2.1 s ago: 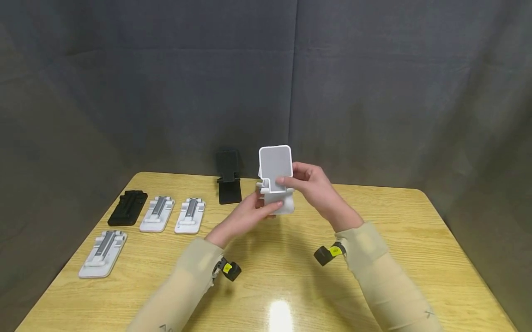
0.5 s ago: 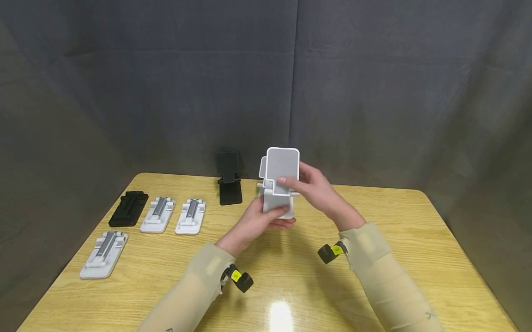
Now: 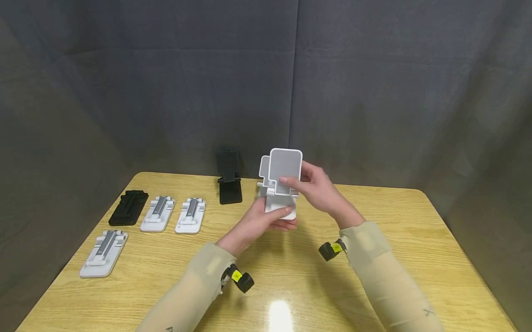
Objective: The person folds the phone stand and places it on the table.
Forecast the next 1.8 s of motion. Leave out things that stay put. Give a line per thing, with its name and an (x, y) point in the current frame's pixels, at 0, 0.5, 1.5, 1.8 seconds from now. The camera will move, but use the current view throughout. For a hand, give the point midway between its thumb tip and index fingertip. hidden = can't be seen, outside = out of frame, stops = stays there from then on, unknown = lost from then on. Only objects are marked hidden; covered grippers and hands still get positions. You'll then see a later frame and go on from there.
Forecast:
right hand: (283, 174) (285, 174) (294, 153) (292, 154)

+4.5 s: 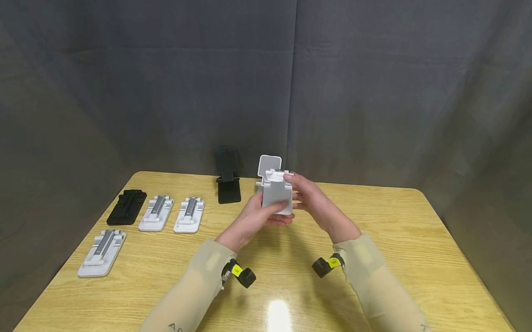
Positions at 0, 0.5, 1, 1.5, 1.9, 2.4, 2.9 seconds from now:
white folding phone stand: (278, 192) (277, 191) (276, 190) (275, 192) (273, 193) (249, 190) (214, 208)
left hand: (286, 197) (274, 184) (275, 184) (275, 193) (274, 195) (253, 193) (219, 207)
right hand: (283, 176) (286, 178) (283, 182) (280, 188) (280, 190) (283, 186) (291, 176)

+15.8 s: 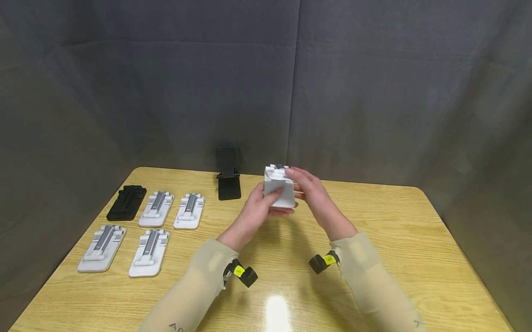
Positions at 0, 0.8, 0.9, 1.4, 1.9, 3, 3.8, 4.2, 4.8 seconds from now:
white folding phone stand: (278, 186) (277, 186) (277, 186) (276, 187) (275, 189) (267, 198) (237, 211) (223, 234) hidden
left hand: (282, 184) (273, 176) (274, 178) (273, 182) (273, 186) (266, 193) (237, 206) (223, 225) unknown
right hand: (288, 170) (284, 175) (284, 176) (281, 181) (281, 185) (276, 194) (279, 191) (272, 179) unknown

